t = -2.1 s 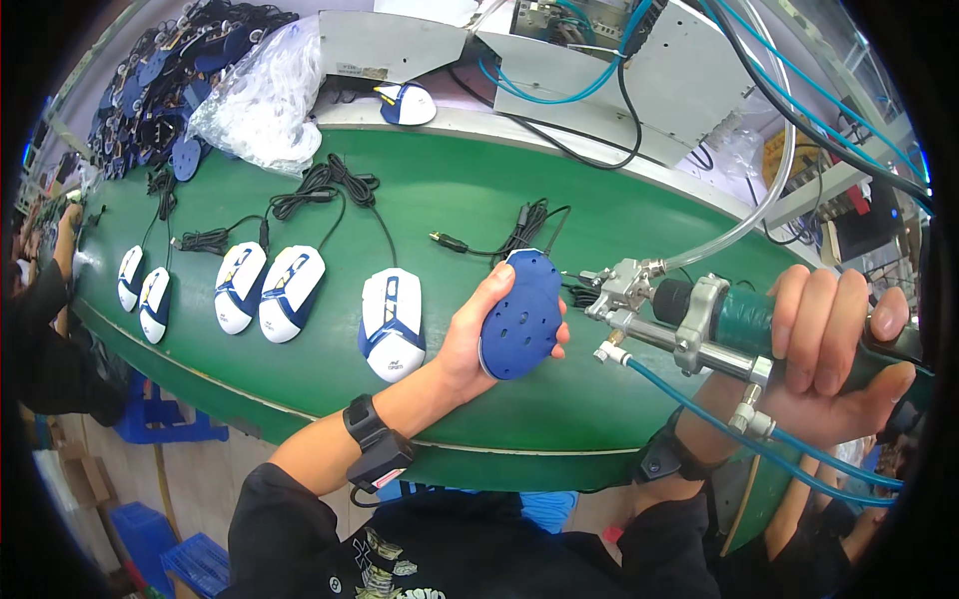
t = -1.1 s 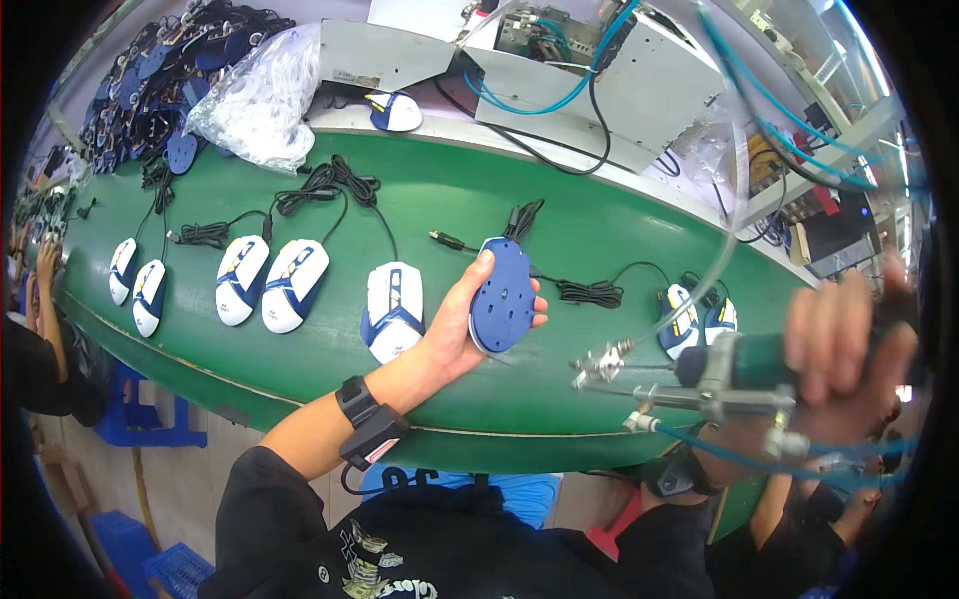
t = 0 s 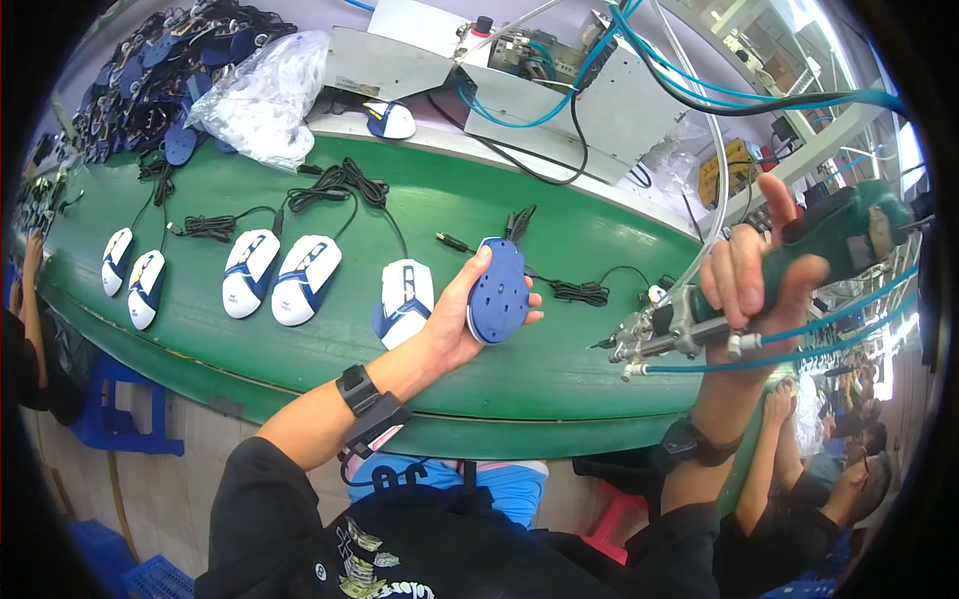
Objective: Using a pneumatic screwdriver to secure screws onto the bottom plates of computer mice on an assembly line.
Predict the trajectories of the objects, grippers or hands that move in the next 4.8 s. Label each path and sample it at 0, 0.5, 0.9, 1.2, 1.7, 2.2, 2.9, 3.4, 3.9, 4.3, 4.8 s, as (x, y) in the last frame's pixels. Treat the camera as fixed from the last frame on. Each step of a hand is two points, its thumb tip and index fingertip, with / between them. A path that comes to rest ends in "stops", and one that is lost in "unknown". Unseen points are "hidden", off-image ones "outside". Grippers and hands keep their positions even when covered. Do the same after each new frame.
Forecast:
green pneumatic screwdriver: (749, 277) (717, 294) (675, 276) (674, 290) (692, 332) (646, 339) (707, 343) (647, 309) (684, 305) (702, 265) (693, 283)
white and blue wired mouse: (498, 291) (506, 297) (501, 293) (502, 296) (503, 297) (496, 293) (506, 303) (500, 302) (505, 306) (507, 307) (517, 318)
left hand: (480, 247)/(516, 263) (491, 251)/(530, 267) (484, 243)/(521, 261) (486, 245)/(522, 262) (486, 250)/(518, 265) (476, 248)/(511, 264) (483, 257)/(523, 277) (480, 256)/(512, 268) (491, 261)/(526, 275) (490, 262)/(528, 281) (510, 270)/(546, 291)
right hand: (811, 261)/(757, 161) (835, 234)/(793, 201) (798, 227)/(756, 210) (794, 253)/(754, 252) (837, 303)/(809, 299) (801, 326)/(760, 313) (850, 368)/(845, 334) (824, 306)/(784, 294) (852, 302)/(829, 293) (842, 245)/(821, 246) (820, 259)/(790, 262)

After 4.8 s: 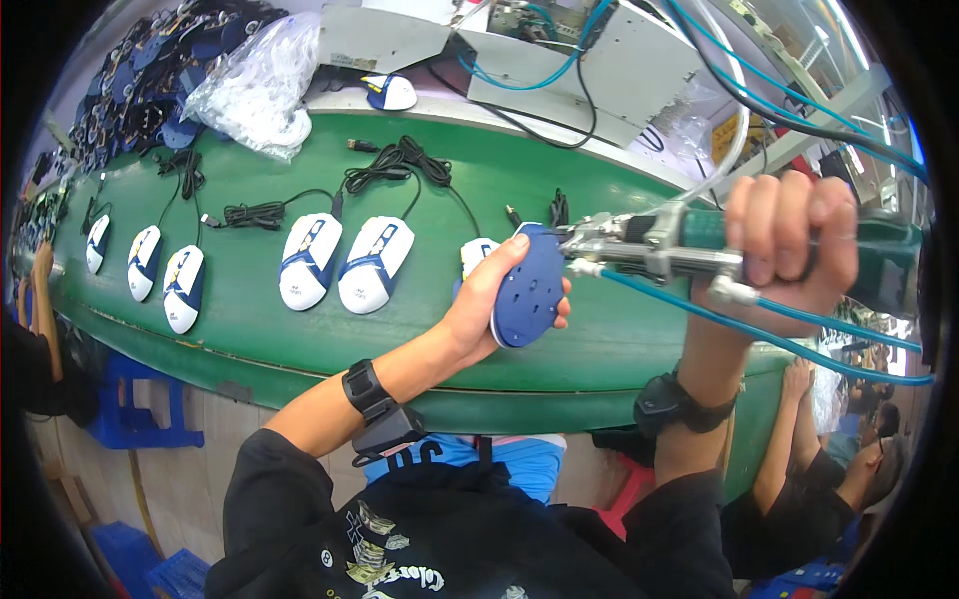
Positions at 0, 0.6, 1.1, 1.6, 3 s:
green pneumatic screwdriver: (719, 234) (883, 376) (870, 342) (881, 255) (745, 206)
white and blue wired mouse: (529, 285) (627, 324) stops
white and blue wired mouse: (477, 265) (477, 265) (456, 272) (482, 276) (460, 289)
left hand: (517, 231)/(558, 253) (601, 335)/(583, 257) (538, 345)/(551, 274) (569, 268)/(593, 273) (521, 241)/(560, 260)

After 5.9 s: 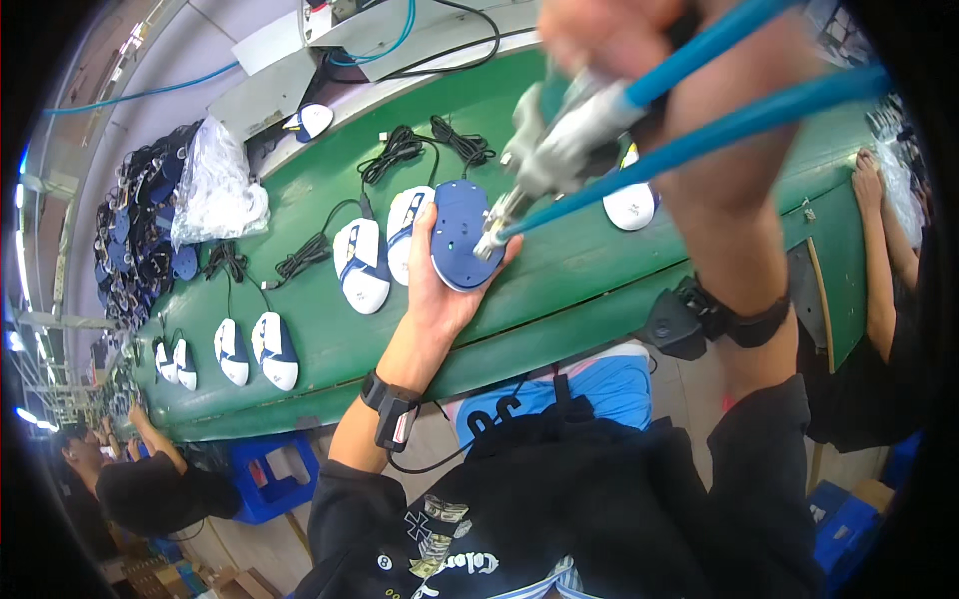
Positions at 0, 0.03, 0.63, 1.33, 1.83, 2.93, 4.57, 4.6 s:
green pneumatic screwdriver: (607, 82) (638, 49) (671, 170) (676, 164) (702, 171) hidden hidden hidden
white and blue wired mouse: (465, 235) (468, 233) (484, 211) (484, 209) (489, 208) (597, 185) stops
white and blue wired mouse: (406, 232) (406, 232) (406, 232) (406, 232) (406, 232) (406, 232) (471, 238) (473, 239)
white and blue wired mouse: (361, 265) (361, 265) (361, 265) (361, 265) (361, 265) (399, 251) (257, 307) (257, 307)
left hand: (427, 205)/(470, 195) (431, 203)/(473, 194) (461, 197)/(507, 182) (466, 198)/(508, 186) (474, 198)/(519, 186) (489, 270)/(452, 207) (414, 216)/(467, 207) (418, 214)/(470, 207)
right hand: outside outside outside (586, 8)/outside (648, 30)/(650, 2) unknown

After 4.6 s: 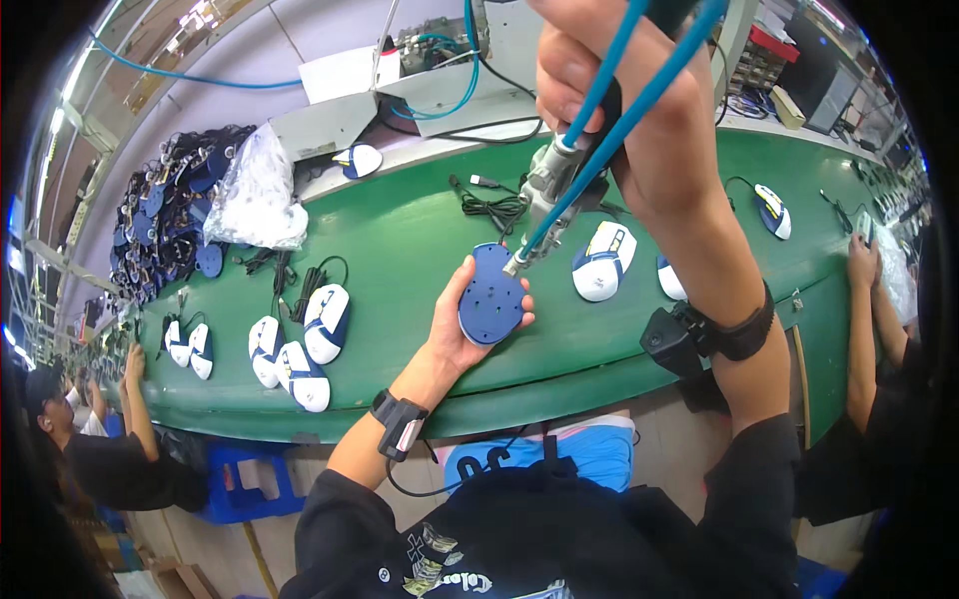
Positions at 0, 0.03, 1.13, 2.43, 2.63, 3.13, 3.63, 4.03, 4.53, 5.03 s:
green pneumatic screwdriver: (599, 112) (588, 111) (556, 137) (505, 151) (543, 112) (508, 149) (498, 149) (480, 192) (466, 192) (507, 197)
white and blue wired mouse: (490, 294) (490, 293) (480, 281) (472, 281) (475, 277) (467, 277) (477, 276) (461, 283) (451, 281) (463, 289)
left hand: (463, 263)/(504, 263) (466, 262)/(506, 263) (463, 254)/(495, 249) (459, 253)/(499, 259) (460, 249)/(496, 246) (459, 251)/(495, 247) (456, 251)/(495, 252) (448, 252)/(493, 256) (446, 253)/(489, 256) (455, 257)/(494, 261)
right hand: outside/(567, 43) outside/(563, 50) (533, 21)/(549, 67) (466, 94)/(476, 98) outside/(544, 26) (480, 59)/(493, 91) (493, 58)/(481, 59) (449, 87)/(452, 98) (419, 89)/(442, 110) (542, 91)/(495, 103)

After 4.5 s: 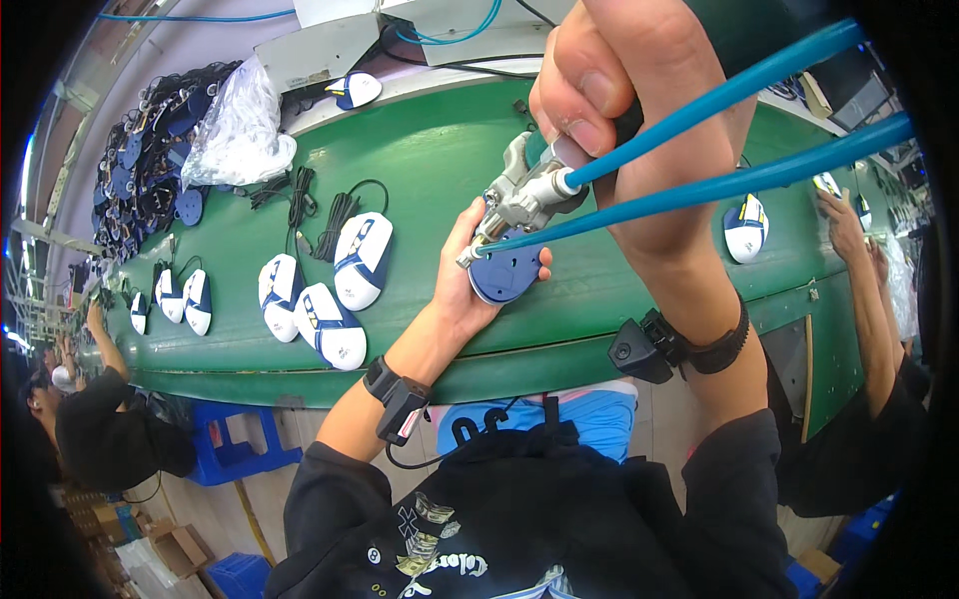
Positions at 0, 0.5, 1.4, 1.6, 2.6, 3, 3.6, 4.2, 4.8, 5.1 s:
green pneumatic screwdriver: (622, 127) (723, 167) (698, 198) (726, 222) (617, 247) (651, 270) hidden hidden hidden (923, 279)
white and blue wired mouse: (505, 255) (502, 250) (499, 244) (505, 243) (497, 242) (502, 236) (562, 246) (649, 263) stops
white and blue wired mouse: (361, 261) (361, 261) (361, 261) (361, 261) (361, 261) (361, 261) (361, 261) (490, 289) (596, 413) (598, 390)
left hand: (474, 199)/(529, 208) (486, 206)/(535, 214) (475, 203)/(522, 203) (484, 202)/(525, 202) (457, 208)/(498, 214) (469, 201)/(512, 207) (621, 213)/(607, 213) (504, 300)/(462, 233) (580, 347)/(576, 294) (534, 304)/(582, 290)

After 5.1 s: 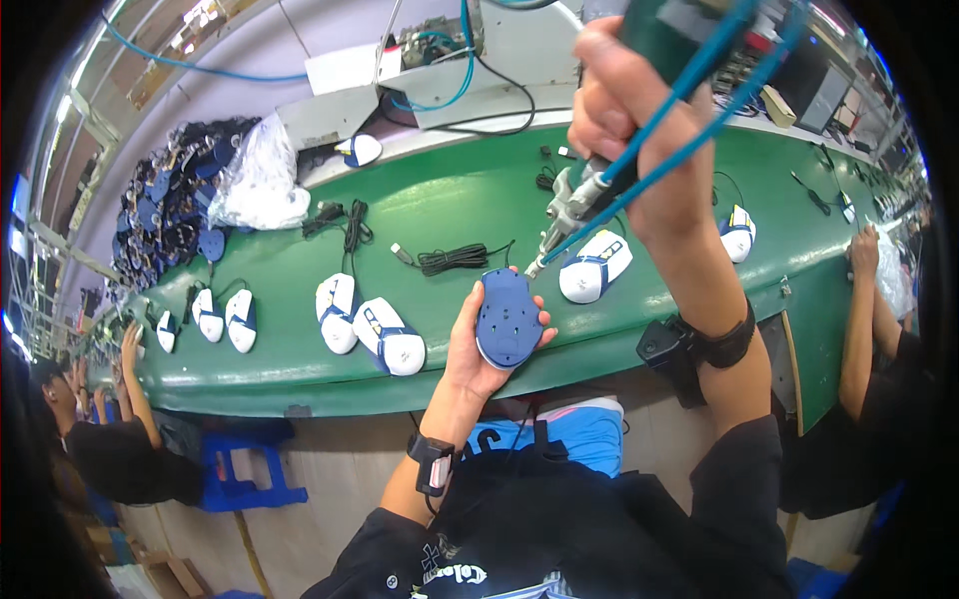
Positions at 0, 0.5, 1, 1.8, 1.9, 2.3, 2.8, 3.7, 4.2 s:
green pneumatic screwdriver: (637, 105) (520, 170) (531, 181) (518, 199) (520, 203) (524, 204) (514, 246) (584, 250) (589, 241)
white and blue wired mouse: (508, 317) (499, 318) (502, 322) (496, 323) (497, 325) (491, 315) (493, 317) (487, 307) (488, 308)
left hand: (476, 283)/(516, 273) (457, 278)/(500, 275) (466, 278)/(509, 274) (462, 281)/(507, 277) (465, 281)/(510, 276) (466, 282)/(509, 275) (459, 289)/(506, 281) (462, 282)/(497, 276) (464, 281)/(501, 277)
right hand: (599, 46)/(588, 50) (523, 25)/(508, 88) (569, 66)/(527, 97) (571, 113)/(544, 124) (575, 120)/(548, 130) (666, 147)/(634, 148) (616, 175)/(584, 174) (661, 168)/(633, 161) (671, 162)/(646, 156)

